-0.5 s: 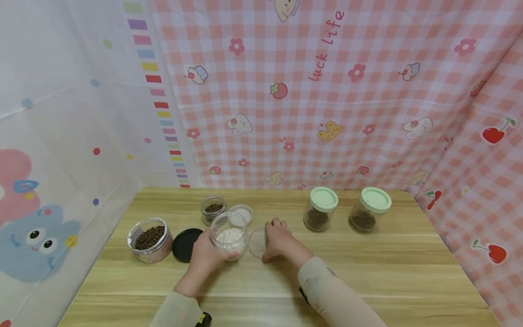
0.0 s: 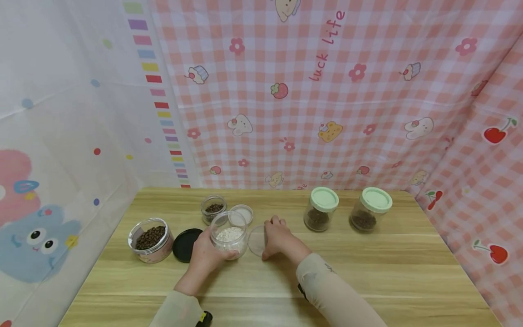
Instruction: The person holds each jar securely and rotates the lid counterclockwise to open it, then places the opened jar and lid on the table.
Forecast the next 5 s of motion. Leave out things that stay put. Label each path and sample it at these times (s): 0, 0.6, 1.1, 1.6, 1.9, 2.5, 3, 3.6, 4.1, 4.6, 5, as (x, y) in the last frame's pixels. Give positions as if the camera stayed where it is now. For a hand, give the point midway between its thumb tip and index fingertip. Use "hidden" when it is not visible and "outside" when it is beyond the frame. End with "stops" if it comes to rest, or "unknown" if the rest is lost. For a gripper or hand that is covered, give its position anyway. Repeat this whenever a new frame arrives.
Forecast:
tall clear jar of coffee beans: (318, 216) (318, 216) (318, 216) (318, 216) (318, 216) (318, 216) (318, 216) (318, 216) (320, 218) (317, 223) (314, 232)
mint green lid: (324, 199) (324, 199) (324, 199) (324, 199) (324, 199) (324, 199) (324, 199) (324, 199) (324, 198) (321, 204) (318, 212)
left hand: (227, 234) (227, 233) (226, 233) (222, 230) (220, 222) (273, 209) (302, 206) (305, 203) (310, 204) (309, 209) (305, 216)
right hand: (262, 237) (262, 235) (262, 235) (268, 236) (291, 245) (336, 232) (337, 213) (331, 204) (325, 204) (323, 211) (320, 219)

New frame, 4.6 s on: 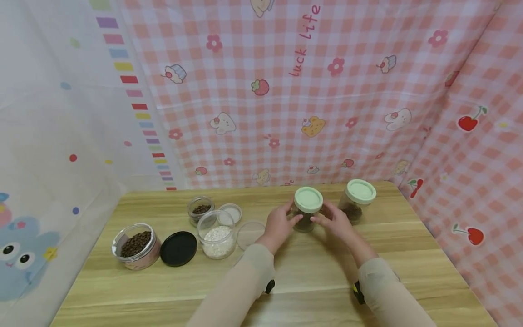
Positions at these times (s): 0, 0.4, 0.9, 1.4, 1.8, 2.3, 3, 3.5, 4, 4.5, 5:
tall clear jar of coffee beans: (305, 218) (302, 227) (297, 239) (291, 250) (286, 257) (275, 267) (268, 271) (265, 267) stops
mint green lid: (308, 199) (305, 207) (300, 218) (295, 228) (289, 236) (278, 244) (271, 249) stops
left hand: (296, 204) (292, 212) (286, 223) (281, 233) (275, 241) (264, 249) (260, 255) (269, 252) stops
right hand: (311, 205) (308, 214) (303, 225) (298, 236) (292, 243) (281, 252) (274, 251) (263, 243) (261, 245) stops

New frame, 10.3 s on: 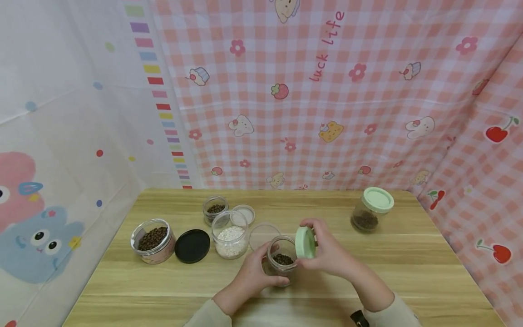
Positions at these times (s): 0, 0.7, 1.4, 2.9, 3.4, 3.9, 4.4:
tall clear jar of coffee beans: (280, 260) (282, 259) (281, 260) (282, 260) (284, 260) (299, 255) (309, 241)
mint green lid: (305, 243) (307, 264) (310, 269) (310, 272) (311, 272) (324, 267) (332, 254)
left hand: (282, 255) (282, 256) (281, 256) (281, 256) (282, 257) (296, 253) (304, 239)
right hand: (296, 240) (302, 258) (308, 264) (304, 269) (307, 269) (320, 263) (326, 250)

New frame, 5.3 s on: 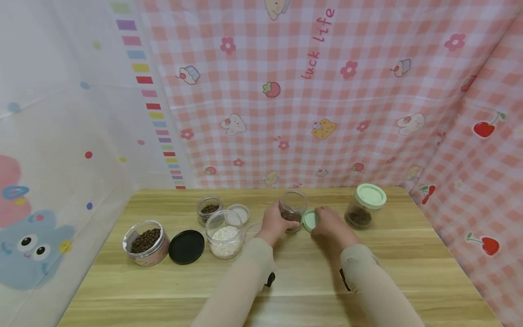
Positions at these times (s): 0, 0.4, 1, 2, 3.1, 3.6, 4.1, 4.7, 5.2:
tall clear jar of coffee beans: (360, 213) (360, 213) (360, 213) (360, 213) (361, 213) (356, 217) (345, 232) (322, 251) (299, 264)
mint green lid: (371, 195) (371, 195) (371, 195) (371, 195) (371, 195) (367, 200) (355, 213) (331, 232) (305, 245)
left hand: (290, 209) (284, 203) (284, 203) (322, 203) (339, 204) (331, 207) (324, 210) (309, 220) (294, 234)
right hand: (310, 219) (305, 215) (304, 214) (342, 237) (363, 198) (358, 206) (347, 218) (324, 235) (301, 247)

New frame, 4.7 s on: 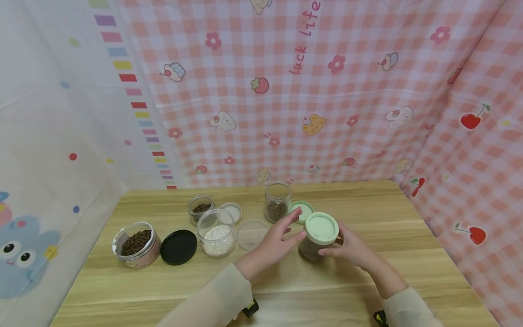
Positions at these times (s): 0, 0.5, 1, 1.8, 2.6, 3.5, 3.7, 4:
tall clear jar of coffee beans: (314, 247) (291, 261) (274, 272) (269, 274) stops
mint green lid: (322, 228) (296, 242) (279, 251) (271, 254) stops
left hand: (300, 216) (285, 231) (271, 241) (270, 249) (272, 247) (276, 248) (272, 248) (271, 248)
right hand: (316, 231) (293, 243) (276, 253) (269, 257) stops

